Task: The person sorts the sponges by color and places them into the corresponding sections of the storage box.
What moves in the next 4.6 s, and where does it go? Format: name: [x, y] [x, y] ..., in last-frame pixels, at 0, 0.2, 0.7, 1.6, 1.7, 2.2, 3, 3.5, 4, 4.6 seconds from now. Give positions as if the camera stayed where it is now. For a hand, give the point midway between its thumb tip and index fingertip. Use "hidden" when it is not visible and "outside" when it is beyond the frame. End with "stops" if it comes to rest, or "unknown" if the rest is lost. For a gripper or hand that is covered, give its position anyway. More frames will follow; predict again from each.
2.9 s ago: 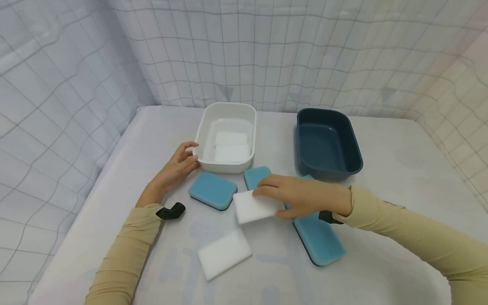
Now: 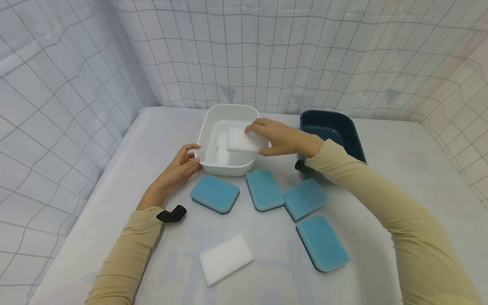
white rectangular sponge: [247, 139] [246, 137] [241, 132] [235, 132] [235, 133] [235, 132] [237, 134] stops
right hand: [245, 143] [244, 141] [239, 134] [231, 135] stops

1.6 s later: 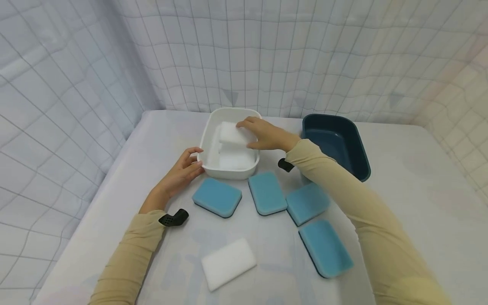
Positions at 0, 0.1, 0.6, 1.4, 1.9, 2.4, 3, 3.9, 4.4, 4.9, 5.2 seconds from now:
right hand: [234, 138] [233, 138] [234, 138] [236, 137] [235, 138] [236, 137] [236, 139] [235, 153] [235, 160] [234, 167] [233, 173]

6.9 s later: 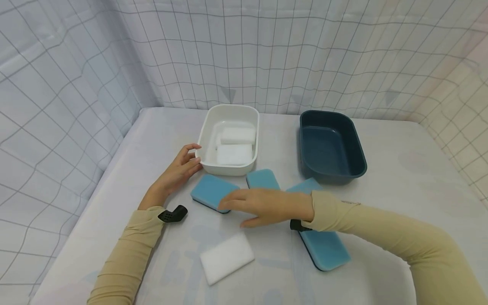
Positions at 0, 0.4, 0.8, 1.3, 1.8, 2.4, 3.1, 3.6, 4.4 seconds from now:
white rectangular sponge: [227, 258] [227, 258] [227, 258] [227, 258] [227, 260] [226, 261] [224, 240] [227, 215] [229, 183]
right hand: [222, 219] [222, 236] [224, 246] [227, 258] [231, 258] [231, 257] [229, 238] [230, 216] [231, 186]

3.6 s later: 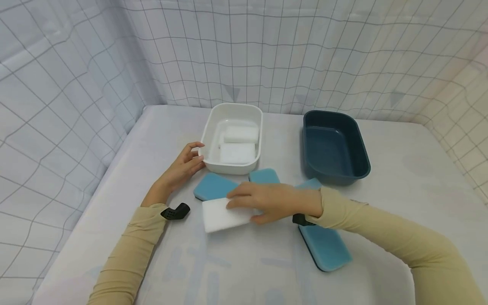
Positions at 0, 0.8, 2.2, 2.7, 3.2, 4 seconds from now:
white rectangular sponge: [229, 213] [232, 182] [233, 147] [232, 144] [233, 145] [236, 147]
right hand: [232, 214] [234, 185] [234, 151] stops

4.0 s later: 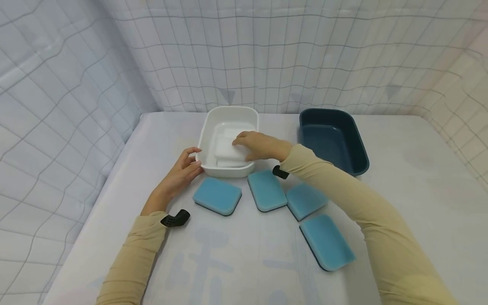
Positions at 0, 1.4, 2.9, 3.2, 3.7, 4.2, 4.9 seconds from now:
white rectangular sponge: [232, 149] [246, 148] stops
left hand: [194, 157] [188, 144] [204, 197] [207, 202] [208, 204] [207, 199] [207, 200]
right hand: [232, 153] [246, 140] [350, 137] [354, 142] [349, 149] [346, 151] [349, 154]

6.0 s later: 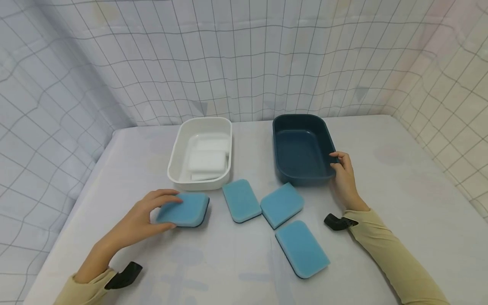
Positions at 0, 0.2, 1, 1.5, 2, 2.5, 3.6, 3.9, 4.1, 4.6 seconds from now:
blue sponge with dark scouring pad: [183, 209] [186, 208] [207, 198] [217, 189] [235, 176] [248, 167] [282, 146] [293, 140] [298, 140] [305, 143]
left hand: [172, 214] [174, 212] [194, 202] [205, 193] [223, 180] [236, 170] [272, 149] [282, 145] [287, 143] [294, 145]

